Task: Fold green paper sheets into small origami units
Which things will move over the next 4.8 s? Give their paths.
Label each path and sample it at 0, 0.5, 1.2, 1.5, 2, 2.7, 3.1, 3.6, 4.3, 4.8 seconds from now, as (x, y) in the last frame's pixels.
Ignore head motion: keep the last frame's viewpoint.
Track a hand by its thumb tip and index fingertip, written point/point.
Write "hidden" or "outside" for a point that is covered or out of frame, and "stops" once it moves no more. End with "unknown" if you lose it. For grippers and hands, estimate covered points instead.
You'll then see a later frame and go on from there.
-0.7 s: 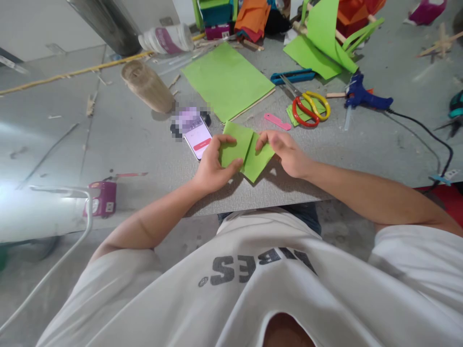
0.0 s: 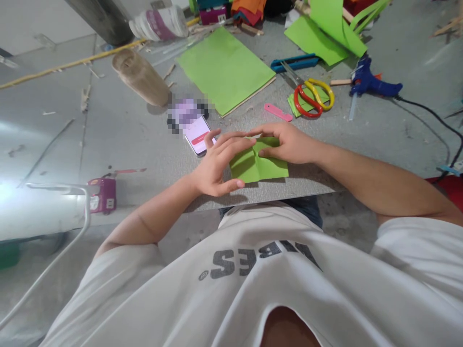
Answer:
folded green paper sheet: (258, 161) (255, 159) (253, 163) (253, 162) (247, 164) (249, 163) (250, 157) (246, 157) stops
left hand: (248, 187)/(254, 145) (233, 167)/(238, 141) (246, 176)/(249, 170) (250, 177)/(248, 168) (259, 162)/(242, 172) (261, 161)/(242, 171) (251, 174)/(252, 167) (247, 177)/(257, 180) (248, 180)/(261, 180) (248, 179)/(262, 181)
right hand: (254, 155)/(243, 142) (247, 162)/(249, 139) (254, 155)/(253, 143) (256, 144)/(261, 142) (244, 147)/(242, 137) (255, 178)/(250, 159) (267, 183)/(274, 168) (275, 185)/(281, 168) (268, 183)/(277, 178) (267, 180)/(276, 179)

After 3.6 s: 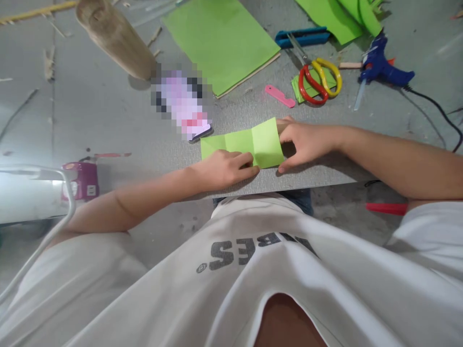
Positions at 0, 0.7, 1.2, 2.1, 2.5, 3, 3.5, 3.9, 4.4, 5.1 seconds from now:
left hand: (243, 167)/(254, 170) (244, 170)/(257, 171) (244, 169)/(258, 172) (235, 169)/(258, 169) (234, 169)/(255, 168) (232, 170)/(256, 165) (236, 168)/(249, 159) (237, 169)/(256, 161) (236, 173)/(259, 164) (237, 169)/(256, 164)
right hand: (272, 176)/(279, 159) (265, 174)/(274, 169) (264, 171)/(273, 170) (257, 162)/(256, 162) (249, 162)/(250, 159) (249, 156)/(247, 155) (249, 156)/(250, 152) (253, 156)/(265, 156) (262, 159)/(260, 159) (256, 156)/(255, 154)

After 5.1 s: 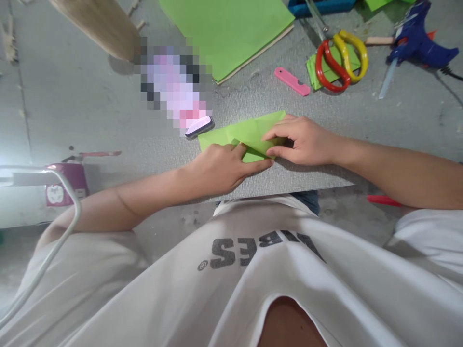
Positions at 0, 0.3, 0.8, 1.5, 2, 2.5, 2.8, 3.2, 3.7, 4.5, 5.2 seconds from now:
folded green paper sheet: (244, 136) (244, 135) (245, 132) (249, 131) (248, 132) (247, 132) (247, 130) (251, 128) (253, 129) (251, 128) (251, 141)
left hand: (241, 167)/(262, 161) (238, 167)/(259, 157) (246, 166)/(245, 155) (248, 169)/(253, 140) (245, 168)/(239, 139) (249, 168)/(248, 143) (248, 167)/(261, 147) (247, 167)/(264, 146) (251, 172)/(267, 147) (245, 171)/(249, 142) (244, 169)/(246, 143)
right hand: (263, 153)/(262, 151) (257, 153)/(259, 148) (255, 150)/(254, 141) (259, 146)/(252, 138) (259, 146)/(250, 138) (257, 149)/(251, 130) (257, 146)/(249, 124) (260, 150)/(252, 122) (269, 147)/(261, 116) (274, 125)/(279, 122) (285, 153)/(280, 145)

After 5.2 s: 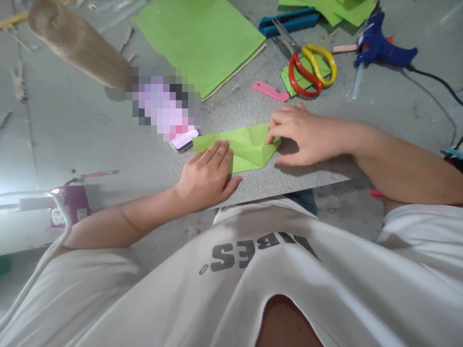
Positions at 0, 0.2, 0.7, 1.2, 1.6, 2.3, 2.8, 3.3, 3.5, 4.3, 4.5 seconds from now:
folded green paper sheet: (239, 148) (240, 152) (232, 113) (265, 147) (259, 145) (259, 147) (259, 144) stops
left hand: (235, 176)/(235, 151) (243, 178)/(234, 154) (240, 156)/(232, 165) (229, 151)/(218, 122) (232, 158)/(229, 145) (242, 179)/(243, 175) (243, 178)/(250, 150) (238, 172)/(242, 147) (236, 168)/(241, 153) (233, 162)/(242, 154) (233, 164)/(239, 152)
right hand: (272, 157)/(267, 150) (268, 158)/(267, 152) (260, 157)/(255, 85) (262, 145)/(253, 124) (260, 178)/(254, 177) (257, 181)/(244, 183) (258, 185)/(246, 180) (255, 184)/(240, 178) (254, 185)/(238, 180) (256, 190)/(236, 181) (255, 190)/(239, 181)

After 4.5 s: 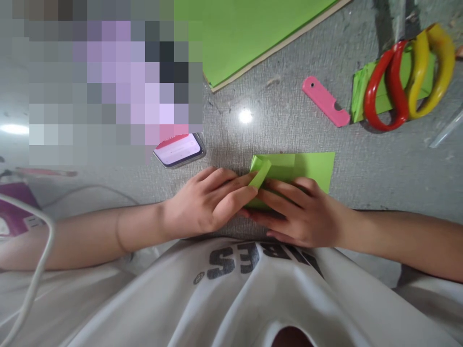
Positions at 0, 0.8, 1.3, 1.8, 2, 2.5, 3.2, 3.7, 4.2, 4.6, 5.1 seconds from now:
folded green paper sheet: (286, 173) (285, 176) (285, 175) (285, 173) (286, 173) (286, 172) (286, 173) (288, 172) (281, 181) (285, 212) (272, 241)
left hand: (244, 200)/(257, 194) (251, 202)/(260, 175) (249, 202)/(253, 182) (249, 206)/(250, 182) (248, 207)/(250, 181) (250, 203)/(251, 179) (247, 205)/(230, 209) (248, 222)/(243, 209) (247, 221)/(241, 207) (249, 213)/(236, 206) (244, 239)/(242, 231)
right hand: (261, 222)/(245, 211) (263, 221)/(243, 213) (259, 219)/(243, 199) (260, 221)/(244, 200) (261, 221)/(245, 201) (260, 222)/(249, 198) (262, 219)/(251, 198) (259, 218)/(253, 198) (274, 195)/(284, 161) (275, 186)/(276, 179) (279, 262)/(280, 224)

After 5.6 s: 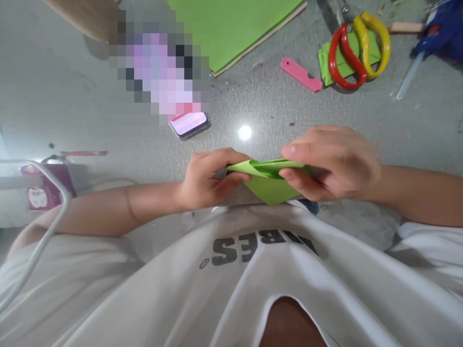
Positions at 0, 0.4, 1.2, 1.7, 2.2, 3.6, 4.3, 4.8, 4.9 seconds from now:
folded green paper sheet: (269, 179) (264, 182) (262, 183) (262, 185) (263, 186) (264, 180) (258, 180) (261, 179) (262, 179)
left hand: (256, 179)/(256, 171) (248, 178)/(253, 166) (254, 172)/(252, 167) (252, 165)/(249, 172) (254, 172)/(249, 179) (251, 169)/(234, 169) (250, 151)/(243, 162) (255, 151)/(240, 158) (254, 149)/(240, 157)
right hand: (281, 171)/(264, 160) (279, 173)/(260, 175) (277, 172)/(262, 179) (276, 172)/(261, 182) (264, 175)/(263, 177) (273, 156)/(281, 170) (258, 168)/(272, 175) (260, 175)/(272, 175) (261, 173)/(271, 174)

